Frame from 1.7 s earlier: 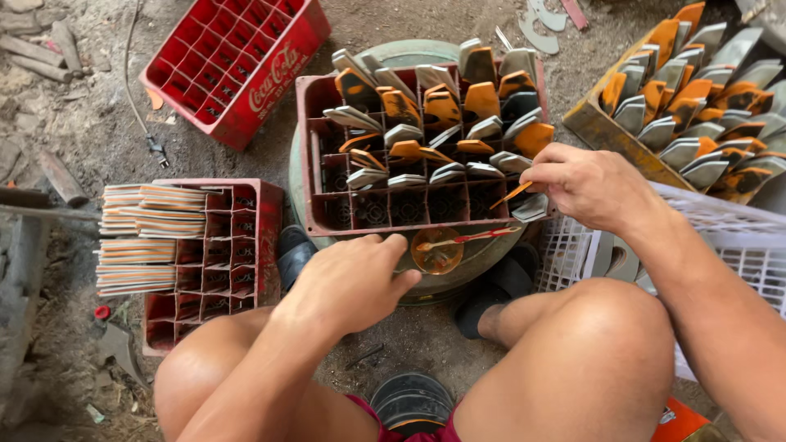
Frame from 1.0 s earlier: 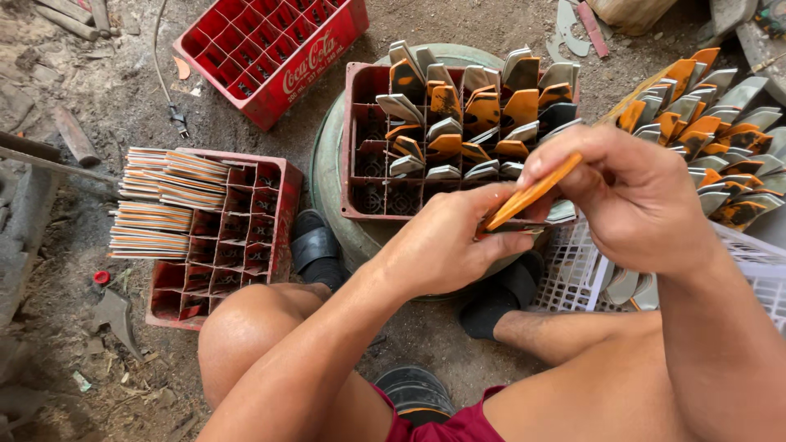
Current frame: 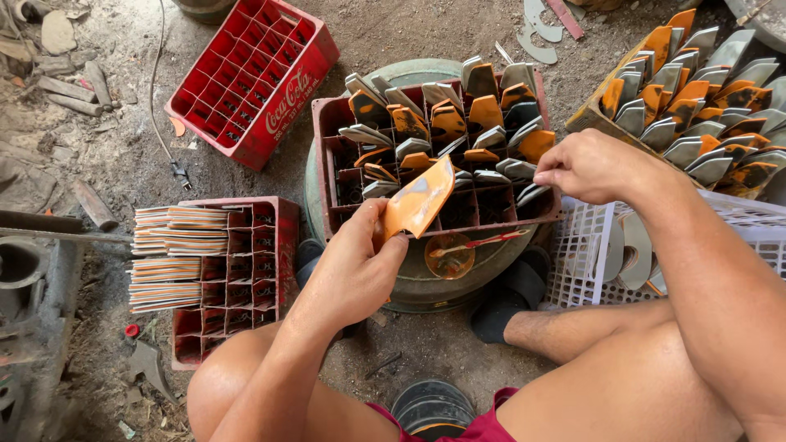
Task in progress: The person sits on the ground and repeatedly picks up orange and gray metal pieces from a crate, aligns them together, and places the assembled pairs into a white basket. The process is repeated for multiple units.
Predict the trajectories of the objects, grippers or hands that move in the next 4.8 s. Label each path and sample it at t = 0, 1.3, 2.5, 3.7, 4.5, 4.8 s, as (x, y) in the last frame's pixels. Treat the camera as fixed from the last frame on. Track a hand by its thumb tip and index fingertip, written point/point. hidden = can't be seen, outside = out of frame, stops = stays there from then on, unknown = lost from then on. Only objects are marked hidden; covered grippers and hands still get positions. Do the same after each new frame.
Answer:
orange curved metal plate: (419, 201) (443, 200) (460, 228) (467, 241) (482, 254) (474, 246)
gray curved metal plate: (532, 193) (488, 210) (480, 224) (481, 238) (491, 255) (486, 246)
left hand: (405, 237)/(400, 208) (434, 252)/(450, 214) (464, 249)/(463, 204) (474, 256)/(481, 223) (484, 261)/(494, 263) (479, 259)/(487, 254)
right hand: (541, 179)/(538, 176) (507, 183)/(510, 119) (478, 221)/(464, 162) (479, 217)/(470, 153) (479, 249)/(470, 157) (488, 236)/(464, 145)

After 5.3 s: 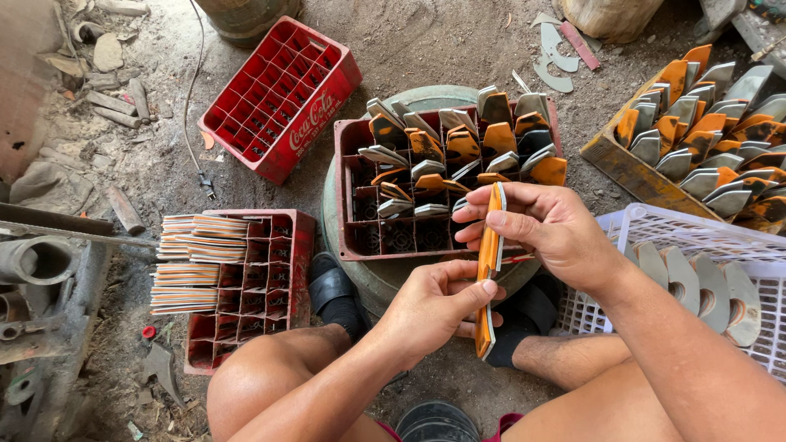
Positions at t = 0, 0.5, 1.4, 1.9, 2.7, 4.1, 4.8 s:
orange curved metal plate: (488, 268) (483, 263) (492, 260) (496, 263) (503, 274) (406, 212) (410, 222)
gray curved metal plate: (497, 268) (492, 263) (501, 257) (509, 261) (509, 274) (423, 207) (434, 215)
gray curved metal plate: hidden hidden hidden hidden hidden (553, 244) (547, 220)
left hand: (489, 284)/(495, 274) (485, 274)/(494, 269) (494, 291)/(497, 259) (455, 243)/(494, 284) (484, 256)/(500, 308) (393, 215)/(403, 227) (390, 221)/(401, 239)
right hand: (494, 216)/(471, 201) (485, 206)/(467, 197) (501, 206)/(482, 187) (505, 207)/(482, 192) (531, 154)/(511, 217) (558, 225)/(547, 212) (565, 219)/(548, 210)

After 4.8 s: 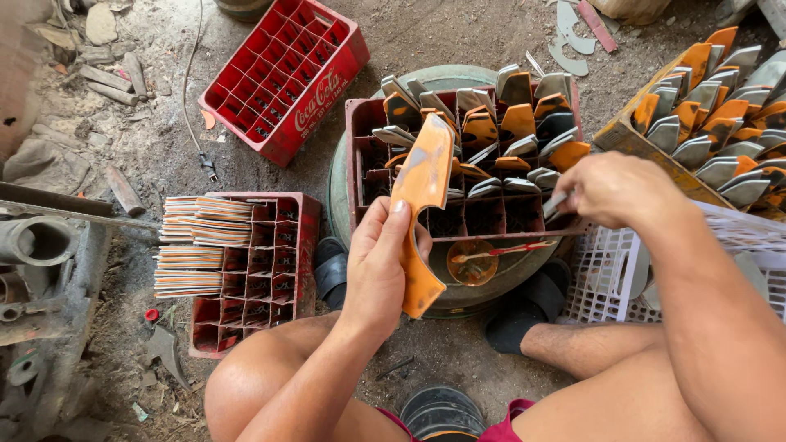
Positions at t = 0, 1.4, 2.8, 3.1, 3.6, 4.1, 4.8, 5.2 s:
orange curved metal plate: (421, 203) (523, 211) (500, 231) (500, 232) (497, 238) (500, 254) (494, 249) (491, 243)
gray curved metal plate: (447, 196) (553, 199) (506, 231) (506, 232) (502, 238) (505, 254) (500, 249) (496, 243)
gray curved metal plate: (556, 204) (453, 212) (491, 228) (492, 229) (491, 238) (495, 254) (488, 249) (486, 243)
left hand: (401, 202)/(411, 221) (462, 233)/(462, 224) (490, 245)/(489, 218) (492, 246)/(490, 221) (494, 249)/(497, 233) (499, 251)/(506, 246) (489, 255)/(494, 244) (482, 248)/(488, 243)
right hand: (575, 203)/(558, 194) (546, 195)/(521, 149) (503, 203)/(497, 167) (501, 204)/(495, 168) (501, 205)/(494, 169) (494, 247)/(491, 161) (491, 203)/(476, 190) (488, 194)/(473, 184)

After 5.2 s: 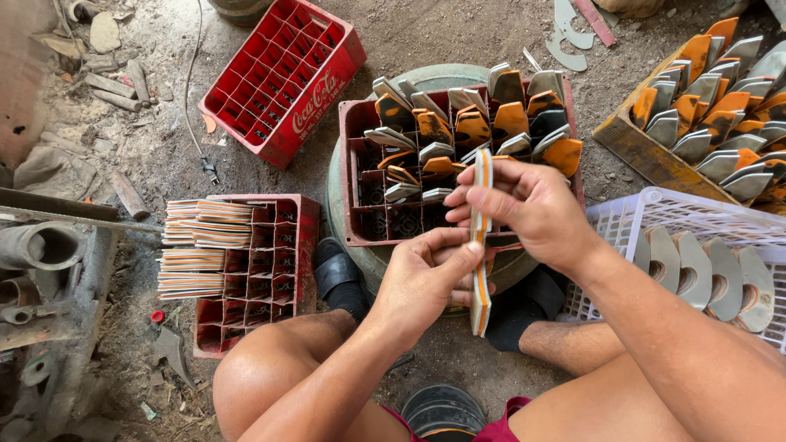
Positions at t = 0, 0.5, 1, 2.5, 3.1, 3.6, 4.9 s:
orange curved metal plate: (481, 242) (500, 264) (497, 244) (469, 233) (686, 243) hidden hidden
gray curved metal plate: (486, 242) (505, 264) (503, 244) (475, 235) (693, 246) hidden hidden
gray curved metal plate: (475, 242) (494, 264) (493, 242) (467, 231) (693, 237) (645, 265) (642, 264)
left hand: (472, 247)/(479, 242) (475, 247)/(498, 298) (470, 231)/(496, 286) (454, 218)/(483, 270) (533, 286)/(535, 293) (504, 282)/(501, 290) (505, 277)/(499, 286)
right hand: (476, 193)/(462, 183) (534, 124)/(503, 194) (537, 105)/(505, 177) (530, 289)/(509, 222) (689, 273)/(730, 228) (640, 276)/(663, 269) (607, 271)/(626, 263)

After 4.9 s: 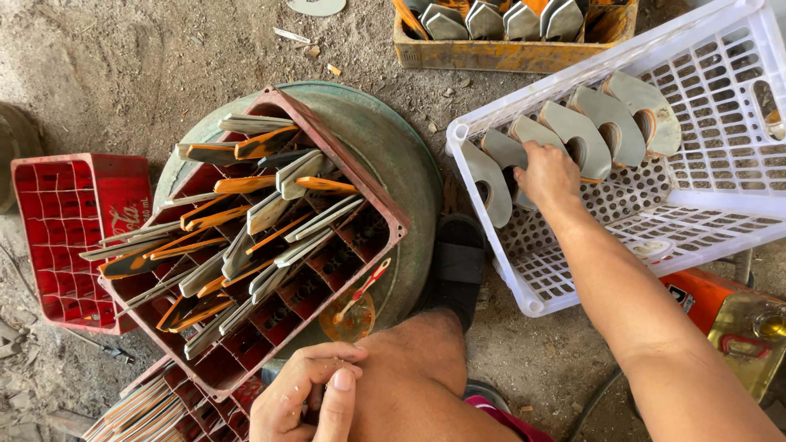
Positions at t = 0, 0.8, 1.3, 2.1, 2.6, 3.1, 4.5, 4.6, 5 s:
gray curved metal plate: (538, 145) (540, 141) (543, 141) (533, 137) (499, 218) hidden hidden hidden hidden
orange curved plate with black smudges: hidden hidden hidden hidden (178, 319) (178, 319) (182, 325) (171, 332) (104, 381)
gray curved metal plate: hidden hidden hidden hidden (199, 326) (199, 326) (199, 337) (190, 344) (79, 418)
left hand: (342, 369)/(347, 378) (340, 366)/(346, 376) (341, 363)/(347, 374) (325, 351)/(341, 343) (72, 402)/(82, 410) (131, 377)/(128, 373) (240, 358)/(232, 363) (242, 360)/(233, 364) (154, 389)/(165, 374)
right hand: (516, 172)/(528, 149) (512, 176)/(534, 158) (516, 178)/(536, 161) (518, 169)/(545, 156) (353, 137)/(371, 99) (164, 335)/(155, 333) (201, 332)/(200, 331) (192, 335)/(186, 338) (35, 404)/(14, 415)

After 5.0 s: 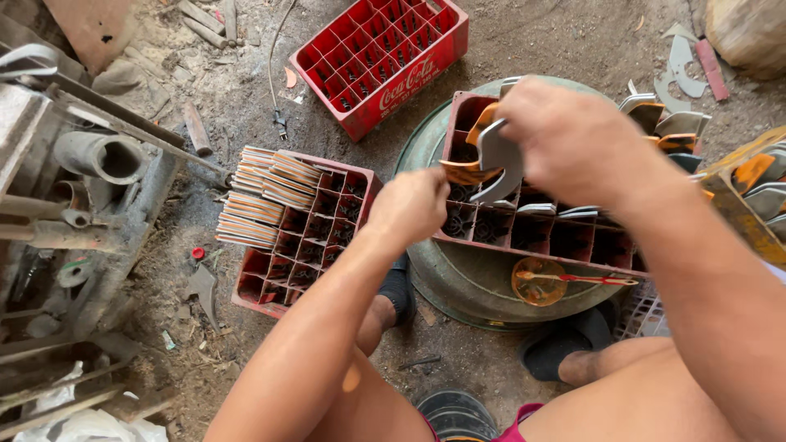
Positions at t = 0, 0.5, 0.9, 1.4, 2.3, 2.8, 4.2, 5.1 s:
orange curved plate with black smudges: (473, 153) (548, 250) (562, 227) (519, 135) (537, 178) (543, 183) (551, 192) (573, 198)
gray curved metal plate: (501, 163) (589, 250) (634, 221) (620, 165) (556, 179) (560, 182) (565, 193) (583, 199)
left hand: (449, 186)/(446, 184) (490, 192)/(492, 215) (565, 239)/(573, 215) (520, 186)/(508, 173) (534, 193)/(531, 171) (543, 198)/(538, 177) (552, 208)/(541, 185) (571, 229)/(572, 221)
right hand: (523, 133)/(506, 123) (625, 172)/(613, 181) (710, 119)/(668, 124) (664, 106)/(673, 63) (575, 139)/(545, 110) (575, 136)/(547, 114) (579, 149)/(555, 107) (578, 192)/(593, 93)

